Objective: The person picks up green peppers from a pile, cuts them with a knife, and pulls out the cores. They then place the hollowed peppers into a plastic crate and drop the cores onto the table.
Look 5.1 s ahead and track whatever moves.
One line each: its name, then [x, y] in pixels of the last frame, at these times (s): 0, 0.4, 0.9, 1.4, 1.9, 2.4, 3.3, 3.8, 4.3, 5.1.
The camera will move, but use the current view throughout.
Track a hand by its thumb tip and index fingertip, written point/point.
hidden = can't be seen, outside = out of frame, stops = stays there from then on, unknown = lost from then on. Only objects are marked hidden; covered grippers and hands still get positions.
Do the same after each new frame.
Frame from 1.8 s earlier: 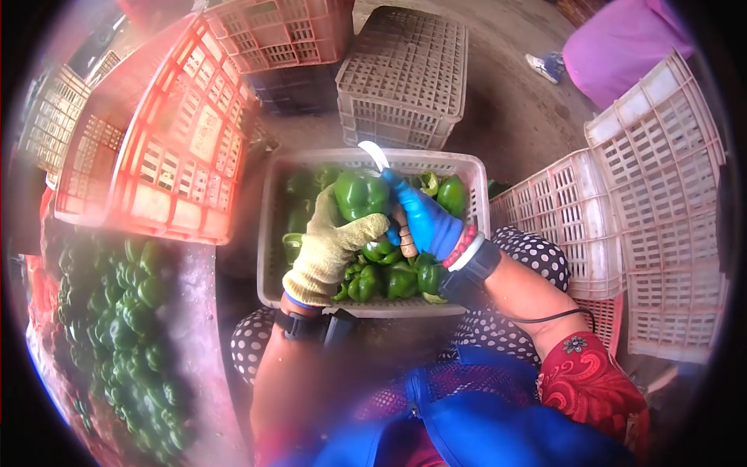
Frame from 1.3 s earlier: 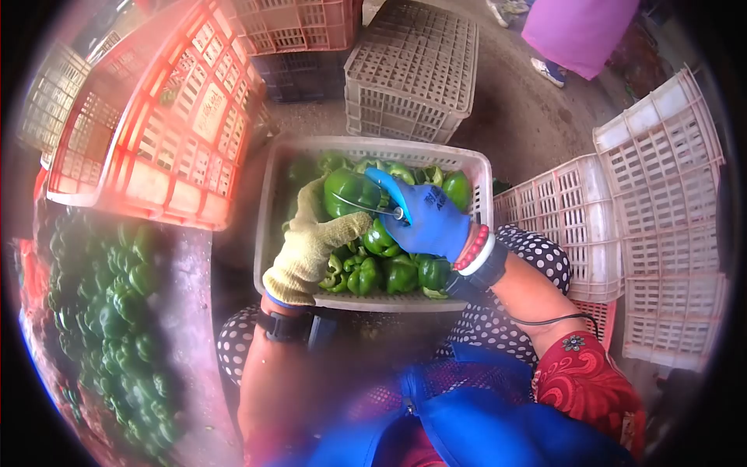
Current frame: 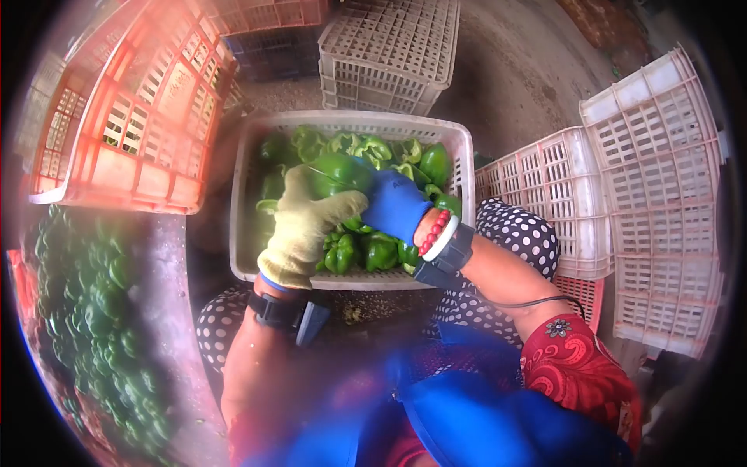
curved knife with wooden handle: [354, 187] [391, 172] [380, 171] [394, 153] [375, 188] [391, 193] [382, 169] [381, 183] [328, 212] [351, 187]
green bell pepper: [338, 177] [289, 163] [340, 191] [287, 167] [338, 193] [348, 206] hidden hidden hidden hidden
green bell pepper: hidden hidden hidden hidden hidden hidden hidden [114, 277] [173, 251] [309, 189]
left hand: [360, 201]/[333, 172] [311, 183]/[293, 149] [358, 228]/[336, 173] [291, 168]/[287, 135] [351, 201]/[319, 184] [346, 190]/[347, 194] [166, 277]/[189, 276] [127, 289]/[98, 267] [174, 256]/[161, 235] [322, 213]/[323, 183]
right hand: [354, 197]/[342, 152] [363, 194]/[359, 141] [352, 188]/[335, 166] [359, 156]/[354, 154] [341, 194]/[335, 173] [351, 209]/[340, 189] [357, 183]/[353, 168] [360, 168]/[345, 168] [311, 220]/[294, 217] [327, 208]/[317, 156]

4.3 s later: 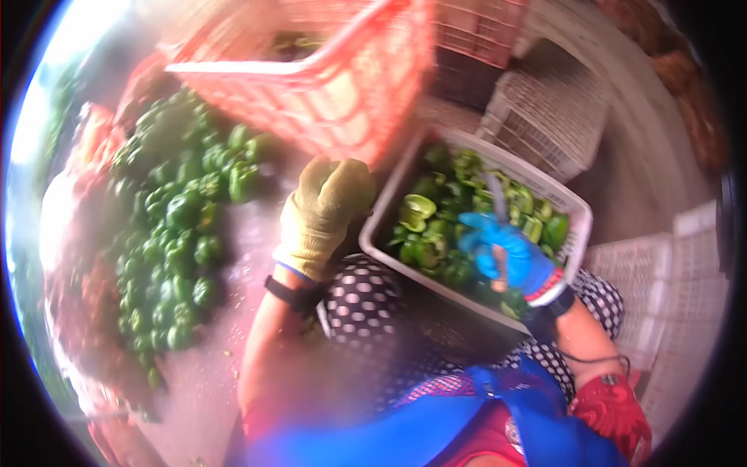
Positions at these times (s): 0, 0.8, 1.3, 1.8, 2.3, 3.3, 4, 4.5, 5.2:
curved knife with wooden handle: [501, 224] [525, 213] [505, 216] [526, 227] [539, 210] [532, 212] [537, 226] [545, 266] [531, 217]
green bell pepper: [357, 190] [500, 200] [495, 192] [478, 170] [508, 207] [513, 213] [511, 226] [538, 221] hidden
left hand: [349, 196]/[359, 170] [510, 220]/[507, 201] [509, 211]/[487, 193] [494, 194]/[479, 176] [514, 230]/[503, 187] [506, 224]/[509, 184] [516, 229]/[509, 215] [470, 179]/[485, 190] [257, 217]/[240, 219]
right hand: [491, 224]/[466, 217] [508, 219]/[508, 179] [498, 222]/[510, 179] [503, 233]/[508, 195] [522, 218]/[503, 188] [507, 218]/[507, 193] [525, 218]/[502, 209] [562, 207]/[520, 198] [531, 192]/[514, 189]

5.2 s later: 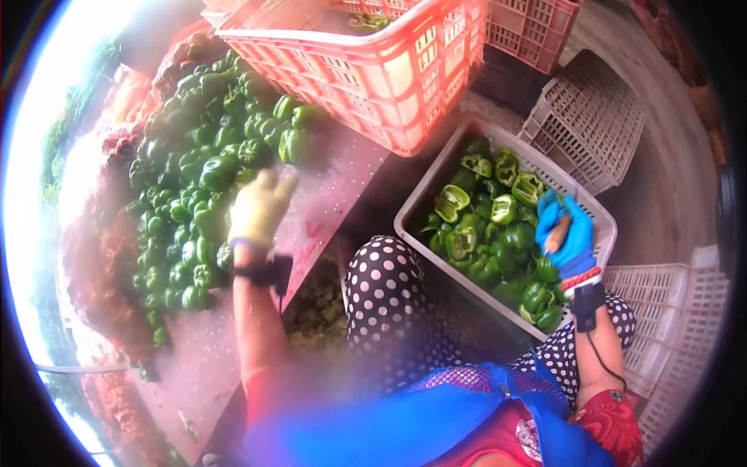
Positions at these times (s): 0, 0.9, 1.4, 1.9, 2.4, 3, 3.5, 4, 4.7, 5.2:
curved knife with wooden handle: [563, 222] [577, 219] [560, 230] [538, 214] [537, 213] [555, 246] [571, 216] [607, 218] [576, 222] [580, 233]
green bell pepper: [294, 146] [540, 202] [536, 194] [531, 194] [536, 199] [488, 147] [539, 216] [506, 189] [549, 216] [549, 237]
left hand: [295, 185]/[276, 186] [552, 227]/[542, 211] [549, 213]/[540, 197] [543, 219]/[529, 199] [553, 220]/[542, 205] [524, 176]/[522, 161] [552, 240]/[544, 192] [528, 184]/[526, 166] [557, 224]/[545, 203] [565, 238]/[557, 222]
right hand: [566, 197]/[550, 192] [572, 219]/[546, 193] [554, 223]/[567, 179] [543, 230]/[555, 191] [542, 228]/[551, 201] [546, 238]/[551, 208] [556, 224]/[541, 196] [599, 217]/[581, 198] [561, 227]/[556, 199] [563, 250]/[551, 211]

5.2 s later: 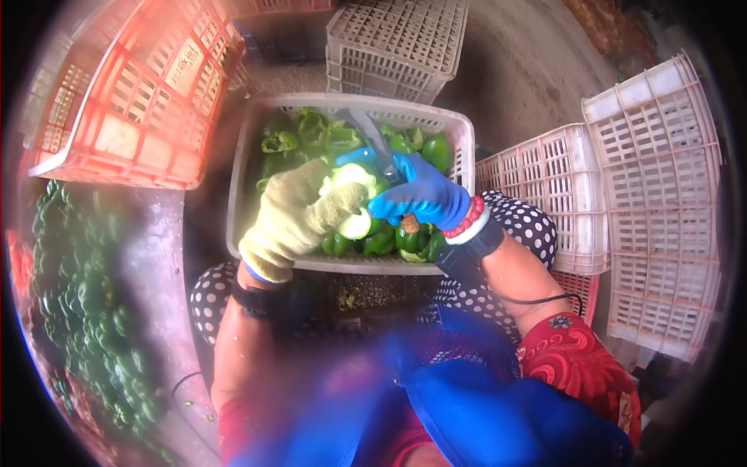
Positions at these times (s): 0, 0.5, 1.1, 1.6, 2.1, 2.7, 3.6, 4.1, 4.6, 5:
curved knife with wooden handle: [390, 170] [385, 168] [404, 159] [398, 154] [394, 149] [383, 149] [369, 155] [388, 143] [399, 147] [407, 122]
green bell pepper: [353, 196] [349, 186] [361, 178] [360, 169] [355, 153] [331, 155] [327, 168] [337, 154] [362, 140] [366, 117]
left hand: [363, 192]/[354, 174] [344, 181]/[347, 172] [367, 153]/[368, 157] [334, 151]/[345, 146] [319, 138]/[322, 139] [355, 161]/[358, 144] [358, 161]/[356, 160] [348, 164]/[366, 140] [347, 165]/[341, 163] [249, 153]/[251, 130]
right hand: [370, 206]/[342, 164] [377, 181]/[351, 184] [367, 184]/[353, 143] [384, 159]/[347, 139] [370, 138]/[347, 131] [353, 206]/[354, 117] [344, 194]/[343, 147] [362, 166]/[346, 135] [382, 137]/[364, 145] [362, 123]/[367, 95]

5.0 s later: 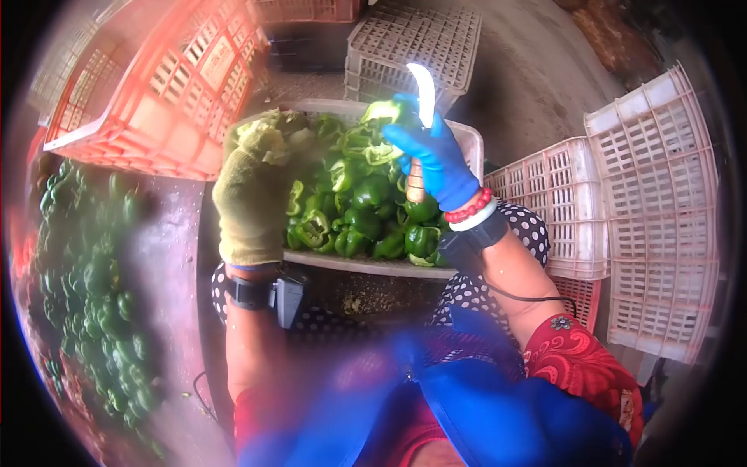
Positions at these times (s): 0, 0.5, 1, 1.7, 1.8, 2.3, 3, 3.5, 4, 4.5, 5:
curved knife with wooden handle: [424, 128] [395, 171] [375, 175] [354, 196] [385, 176] [371, 173] [365, 175] [375, 182] [382, 175] [396, 188] [380, 178]
green bell pepper: [386, 123] [289, 171] hidden hidden hidden hidden hidden hidden hidden hidden hidden
green bell pepper: hidden [121, 222] [116, 218] [316, 203] [342, 183] [331, 175] [337, 158] [285, 139] [352, 184] [328, 176] [341, 147]
left hand: [285, 143]/[285, 123] [228, 391]/[224, 384] [132, 220]/[114, 215] [324, 244]/[289, 157] [341, 224]/[314, 157] [289, 163]/[334, 156] [349, 166]/[318, 151] [287, 145]/[292, 142] [356, 195]/[353, 163] [286, 156]/[327, 140] [336, 153]/[315, 120]
right hand: [384, 127]/[388, 102] [385, 136]/[367, 136] [366, 161]/[351, 169] [347, 189]/[324, 198] [367, 185]/[342, 170] [345, 200]/[337, 137] [361, 187]/[374, 132] [345, 197]/[341, 139] [355, 227]/[326, 159] [384, 145]/[361, 141] [361, 161]/[349, 149]

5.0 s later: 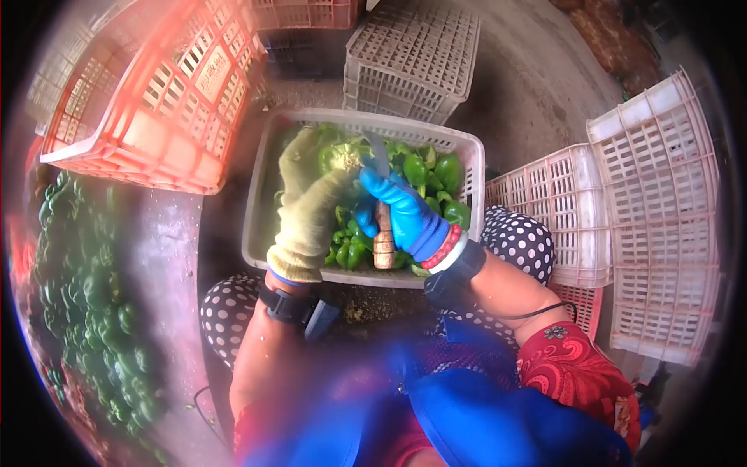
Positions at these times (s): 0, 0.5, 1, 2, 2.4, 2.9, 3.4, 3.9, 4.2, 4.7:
curved knife with wooden handle: [383, 193] [393, 202] [399, 195] [395, 202] [383, 217] [352, 220] [360, 203] [368, 207] [382, 195] [403, 207]
green bell pepper: [342, 162] [356, 202] [359, 198] hidden hidden hidden hidden hidden hidden hidden
green bell pepper: [124, 321] [124, 321] [124, 321] [124, 321] [141, 293] [288, 203] [333, 184] [287, 174] [345, 207] [349, 189]
left hand: [338, 169]/[315, 134] [367, 201]/[354, 183] [294, 166]/[327, 169] [131, 334]/[118, 341] [154, 300]/[136, 294] [307, 224]/[285, 205] [351, 200]/[315, 195] [300, 186]/[286, 186] [361, 225]/[322, 192] [331, 207]/[334, 167]
right hand: [363, 177]/[351, 163] [361, 226]/[352, 168] [375, 199]/[350, 177] [379, 171]/[361, 180] [360, 195]/[346, 198] [346, 228]/[347, 171] [365, 214]/[371, 163] [362, 218]/[360, 181] [357, 225]/[343, 148] [395, 178]/[353, 168]

